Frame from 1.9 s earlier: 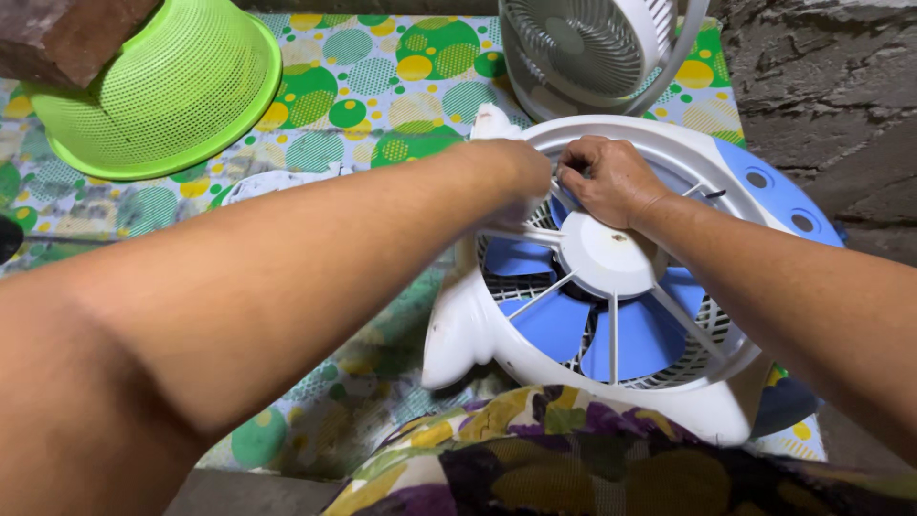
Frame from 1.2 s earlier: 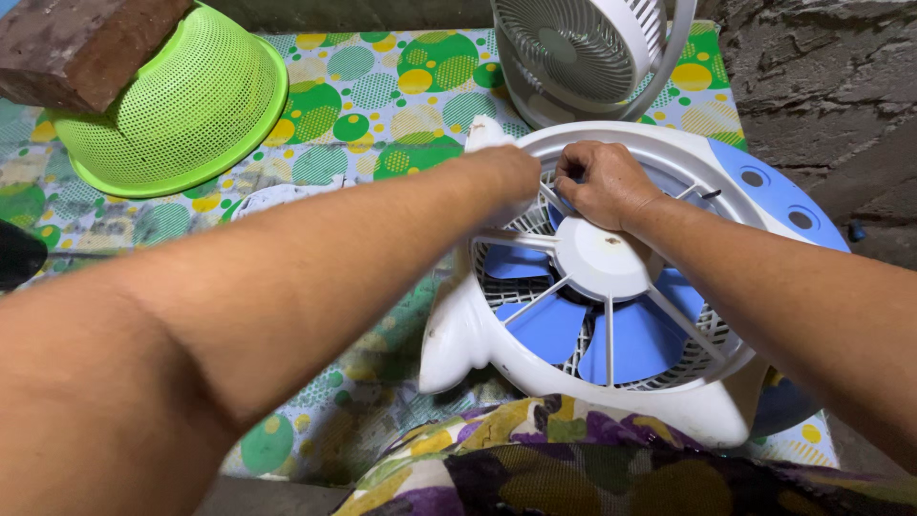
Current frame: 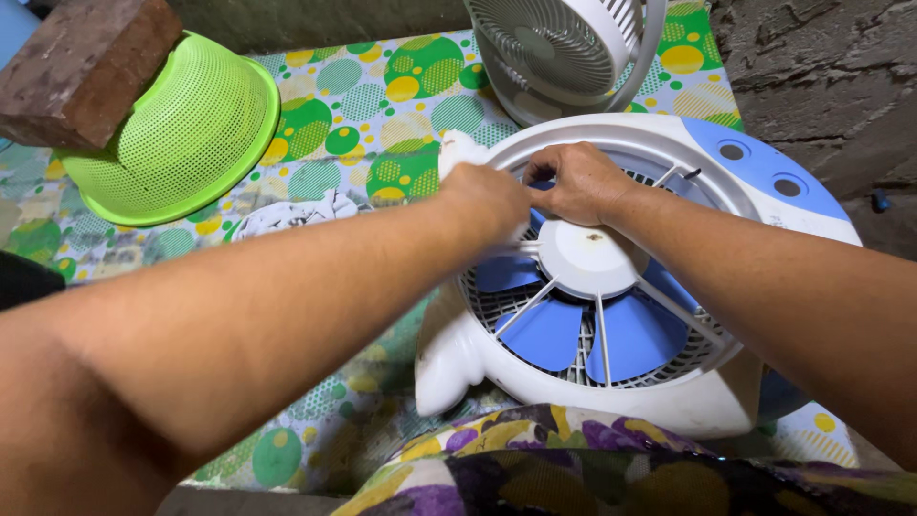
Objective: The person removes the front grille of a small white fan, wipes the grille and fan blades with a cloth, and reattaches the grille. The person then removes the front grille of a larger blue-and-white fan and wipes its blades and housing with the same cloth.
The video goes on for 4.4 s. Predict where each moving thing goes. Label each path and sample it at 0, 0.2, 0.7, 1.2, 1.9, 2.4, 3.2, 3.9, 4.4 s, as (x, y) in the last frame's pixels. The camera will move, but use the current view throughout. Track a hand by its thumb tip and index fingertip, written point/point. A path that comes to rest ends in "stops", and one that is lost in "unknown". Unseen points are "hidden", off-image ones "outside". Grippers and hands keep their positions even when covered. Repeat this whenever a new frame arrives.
left hand: (507, 214)/(516, 200) (494, 225)/(498, 210) (489, 234)/(494, 214) (490, 202)/(488, 188) (496, 228)/(503, 210) (501, 211)/(505, 204) (495, 222)/(501, 199) (487, 213)/(492, 206) (517, 210)/(520, 195)

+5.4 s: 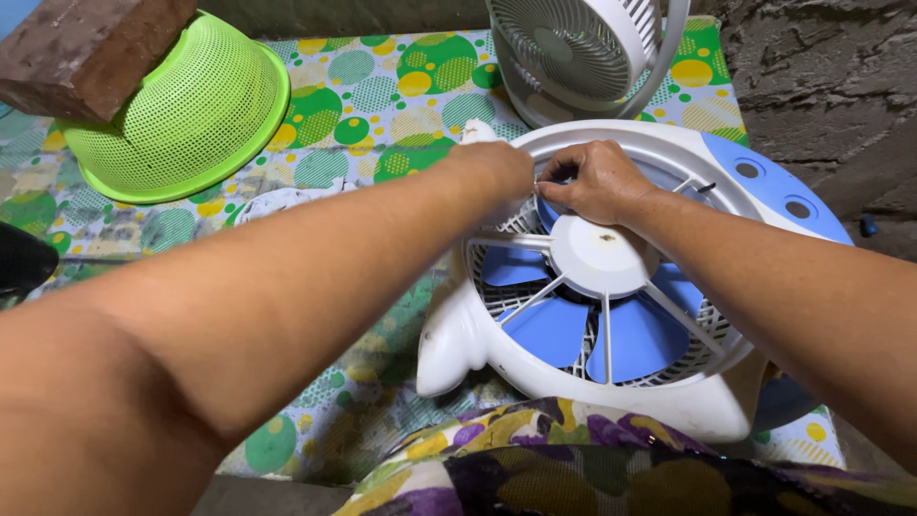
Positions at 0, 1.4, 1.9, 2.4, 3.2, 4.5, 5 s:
small cleaning brush: hidden hidden hidden hidden hidden (489, 178) (459, 206)
left hand: (514, 197)/(510, 189) (490, 200)/(490, 184) (477, 208)/(485, 195) (516, 198)/(516, 184) (527, 200)/(514, 195) (472, 172)/(476, 160) (424, 207)/(440, 196)
right hand: (544, 193)/(549, 185) (542, 196)/(546, 188) (542, 197)/(546, 189) (543, 196)/(549, 188) (547, 193)/(552, 186) (555, 180)/(567, 172) (575, 168)/(587, 159)

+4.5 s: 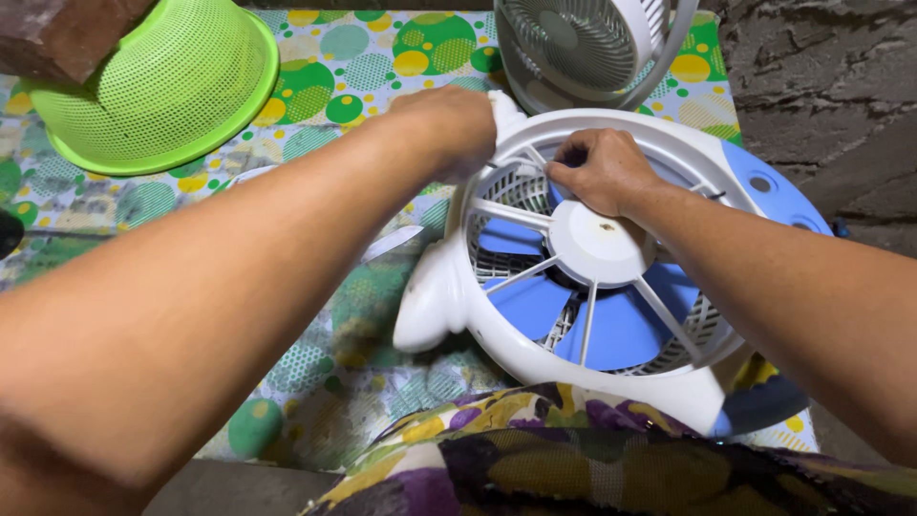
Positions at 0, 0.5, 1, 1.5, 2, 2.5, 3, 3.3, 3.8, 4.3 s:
large blue-and-white fan: (603, 252) (598, 239) (601, 237) (599, 238) (596, 233) (605, 239) (601, 244) (601, 245) (595, 241) (594, 241)
small cleaning brush: (484, 163) (454, 190) hidden hidden hidden hidden hidden hidden hidden hidden
left hand: (467, 156)/(472, 145) (417, 190)/(434, 179) (488, 198)/(488, 184) (498, 190)/(502, 189) (499, 190)/(503, 190) (507, 202)/(509, 201) (525, 209)/(522, 208) (518, 212)/(519, 211) (522, 209)/(521, 207) (521, 228)/(519, 226)
right hand: (550, 169)/(562, 162) (570, 158)/(583, 150) (570, 158)/(572, 152) (568, 160)/(530, 150) (556, 174)/(533, 158) (580, 167)/(565, 161) (573, 170)/(559, 166) (575, 171)/(557, 166) (580, 169)/(563, 171) (570, 160)/(552, 160)

